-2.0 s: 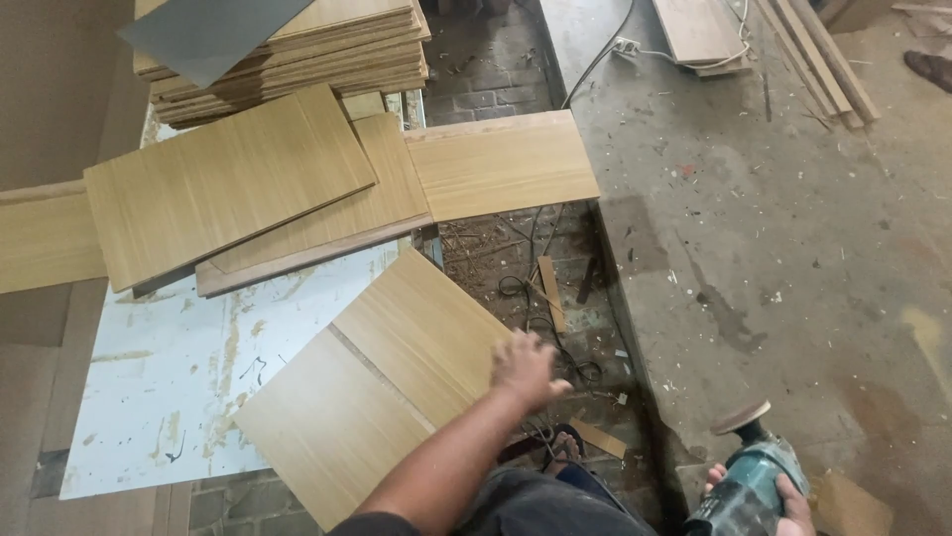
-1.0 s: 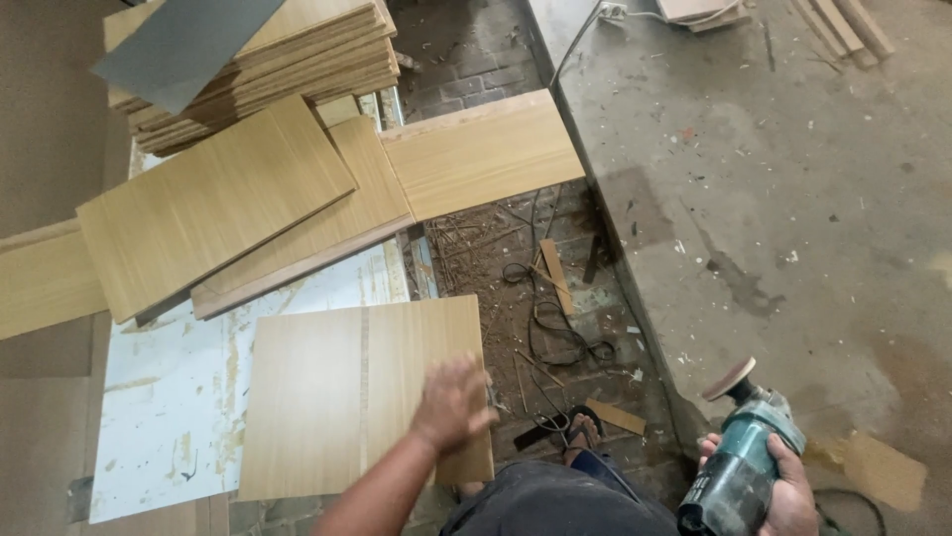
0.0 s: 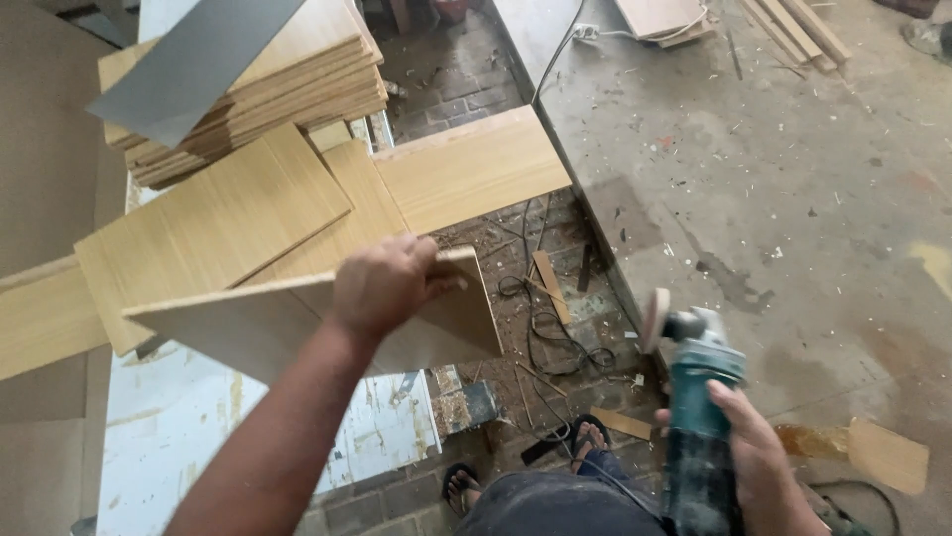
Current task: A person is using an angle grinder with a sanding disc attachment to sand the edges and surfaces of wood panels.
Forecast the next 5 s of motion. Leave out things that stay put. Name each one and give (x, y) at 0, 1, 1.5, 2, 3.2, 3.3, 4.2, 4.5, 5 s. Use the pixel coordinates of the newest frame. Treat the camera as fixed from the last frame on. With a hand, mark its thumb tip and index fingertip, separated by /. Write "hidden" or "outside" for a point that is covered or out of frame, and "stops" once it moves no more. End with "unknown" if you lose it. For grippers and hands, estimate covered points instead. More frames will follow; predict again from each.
wood veneer panel with a bare strip: (320, 320) (315, 327) (314, 330) (315, 329) (320, 327) (321, 327) (324, 324) (326, 324) (341, 382)
teal angle grinder with sanding disc: (702, 417) (559, 350) (557, 348) (556, 346) (550, 377) (550, 382) (544, 392) (546, 399) (663, 426)
left hand: (467, 288)/(424, 273) (444, 295)/(409, 286) (447, 295)/(410, 283) (447, 300)/(413, 282) (447, 295)/(411, 281) (448, 295)/(412, 281) (448, 295)/(408, 284) (453, 307)/(414, 300) (496, 395)/(435, 376)
right hand: (713, 388)/(674, 387) (543, 310)/(538, 294) (547, 304)/(542, 295) (540, 304)/(538, 293) (529, 338)/(542, 322) (531, 341)/(544, 326) (527, 355)/(542, 348) (531, 359)/(545, 356) (664, 394)/(643, 416)

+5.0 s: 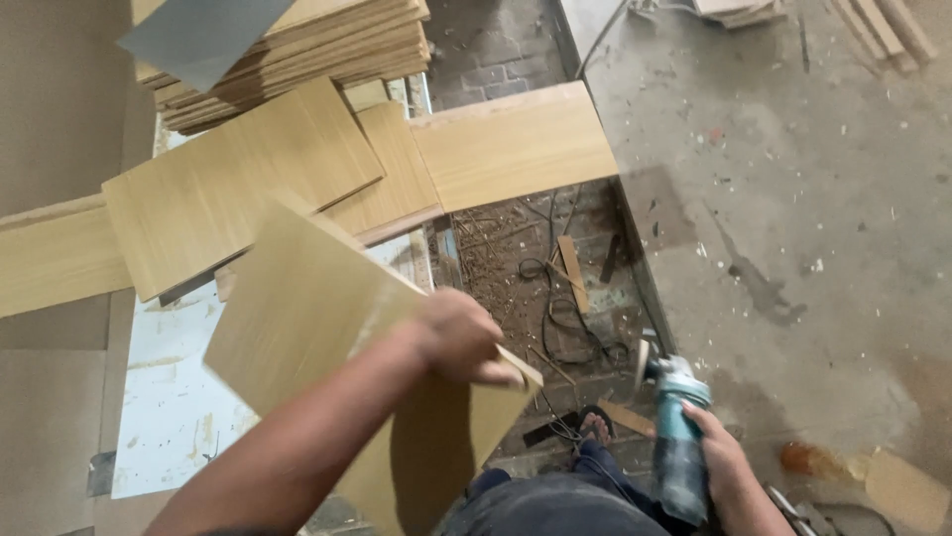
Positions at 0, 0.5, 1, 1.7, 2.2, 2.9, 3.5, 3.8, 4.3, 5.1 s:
wood veneer panel with a bare strip: (364, 357) (449, 373) stops
teal angle grinder with sanding disc: (680, 435) (712, 497) (672, 462) (598, 450) (589, 406) (581, 335) (568, 287) (585, 320) (581, 314) (594, 392)
left hand: (521, 390)/(459, 362) (565, 487)/(548, 442) (437, 378)/(391, 350) (447, 376)/(405, 340) stops
right hand: (686, 403)/(660, 421) (724, 464)/(686, 471) (665, 426)/(651, 430) (582, 406)/(587, 438) (572, 364)/(578, 397) (566, 301)/(570, 327) (552, 249)/(554, 273) (577, 289)/(565, 310) (574, 280)/(567, 301) (570, 347)/(574, 363)

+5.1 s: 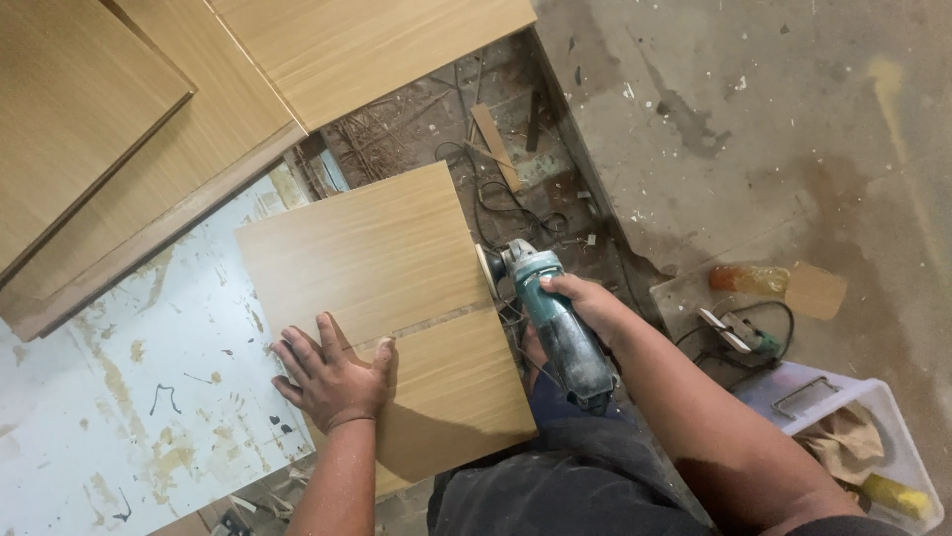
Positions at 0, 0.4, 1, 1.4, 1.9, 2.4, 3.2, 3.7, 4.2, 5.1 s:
wood veneer panel with a bare strip: (387, 333) (382, 333) (378, 330) (379, 329) (379, 331) (386, 330) (349, 322) (327, 357) (310, 385) (362, 315)
teal angle grinder with sanding disc: (558, 325) (570, 362) (589, 429) (600, 461) (600, 473) (626, 409) (634, 351) (645, 312) (677, 333) (629, 417)
left hand: (389, 345)/(323, 317) (387, 344)/(320, 318) (383, 341)/(317, 317) (381, 338)/(315, 318) (381, 337)/(314, 319) (356, 339)/(294, 327) (285, 403)/(236, 411) unknown
right hand: (522, 282)/(529, 293) (537, 326)/(539, 320) (573, 391)/(572, 372) (582, 425)/(581, 402) (581, 437)/(584, 417) (618, 373)/(614, 371) (645, 319)/(607, 338) (653, 283)/(613, 311) (688, 298)/(647, 315) (618, 376)/(600, 357)

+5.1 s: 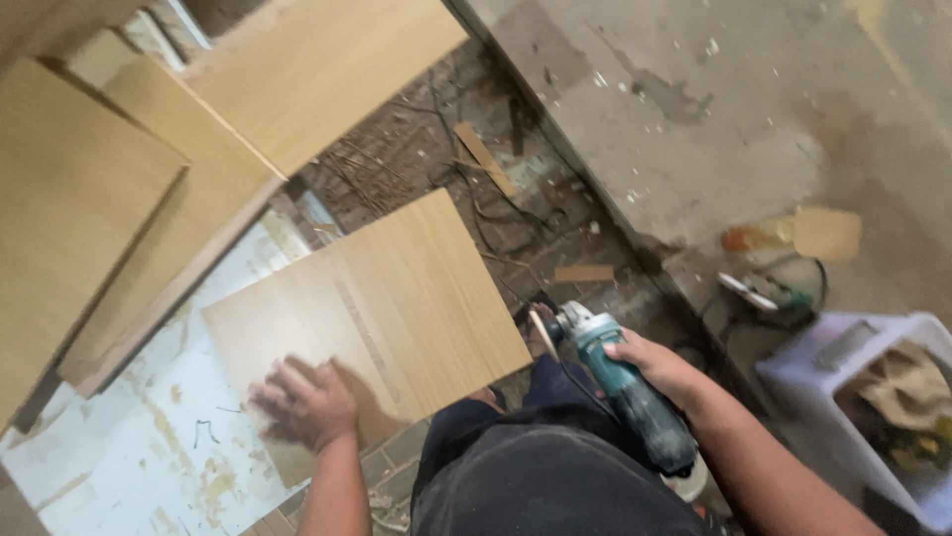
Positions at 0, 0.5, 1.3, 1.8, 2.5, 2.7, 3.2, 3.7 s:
teal angle grinder with sanding disc: (625, 387) (614, 393) (597, 364) (567, 307) (535, 233) (531, 220) (543, 244) (578, 318)
left hand: (322, 366)/(279, 365) (352, 344)/(297, 345) (357, 347)/(298, 346) (359, 344)/(296, 345) stops
right hand: (605, 348)/(591, 334) (583, 359)/(584, 339) (568, 324)/(569, 310) (545, 267)/(547, 281) (510, 196)/(511, 225) (505, 184)/(504, 213) (519, 208)/(518, 240) (553, 280)/(551, 300)

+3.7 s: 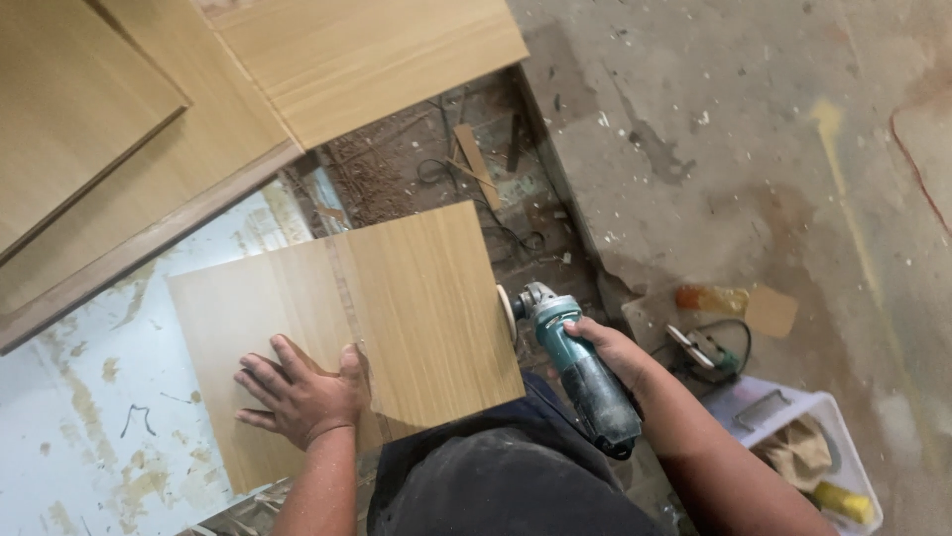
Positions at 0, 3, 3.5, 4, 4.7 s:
wood veneer panel with a bare strip: (353, 342) (318, 333) (342, 324) (347, 325) (368, 350)
teal angle grinder with sanding disc: (582, 368) hidden (642, 412) (630, 468) (605, 491)
left hand: (348, 350)/(272, 341) (429, 361)/(428, 342) (477, 379)/(471, 334) (327, 373)/(253, 368) (356, 376)/(293, 359)

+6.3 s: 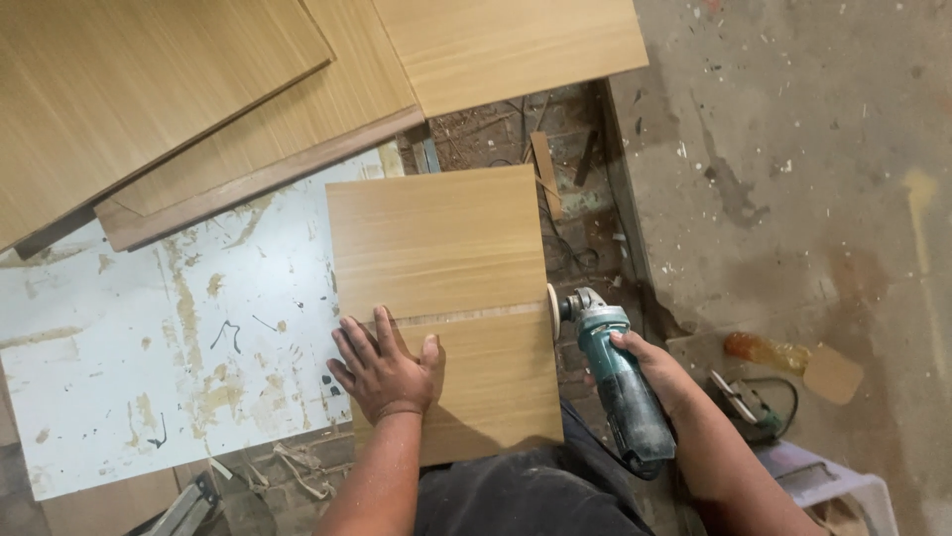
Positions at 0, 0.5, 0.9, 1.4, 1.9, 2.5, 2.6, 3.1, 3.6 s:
wood veneer panel with a bare strip: (443, 316) (444, 317) (445, 316) (444, 316) (441, 314) (439, 311) (439, 313) (405, 322) (401, 344)
teal angle grinder with sanding disc: (620, 380) (613, 314) (609, 268) (600, 228) (603, 291) (668, 393) (677, 398) (692, 400) (723, 406)
left hand: (433, 343)/(379, 310) (436, 342)/(377, 307) (436, 343)/(377, 308) (434, 342)/(377, 307) (432, 339)/(377, 307) (403, 359)/(339, 346) (399, 384)/(321, 381) (289, 409)/(270, 429) (566, 299)/(543, 253)
right hand: (597, 329)/(604, 358) (606, 272)/(580, 297) (601, 224)/(582, 254) (594, 184)/(573, 205) (599, 252)/(579, 277) (676, 353)/(652, 369) (685, 357)/(653, 375) (698, 358)/(664, 376) (732, 367)/(694, 377)

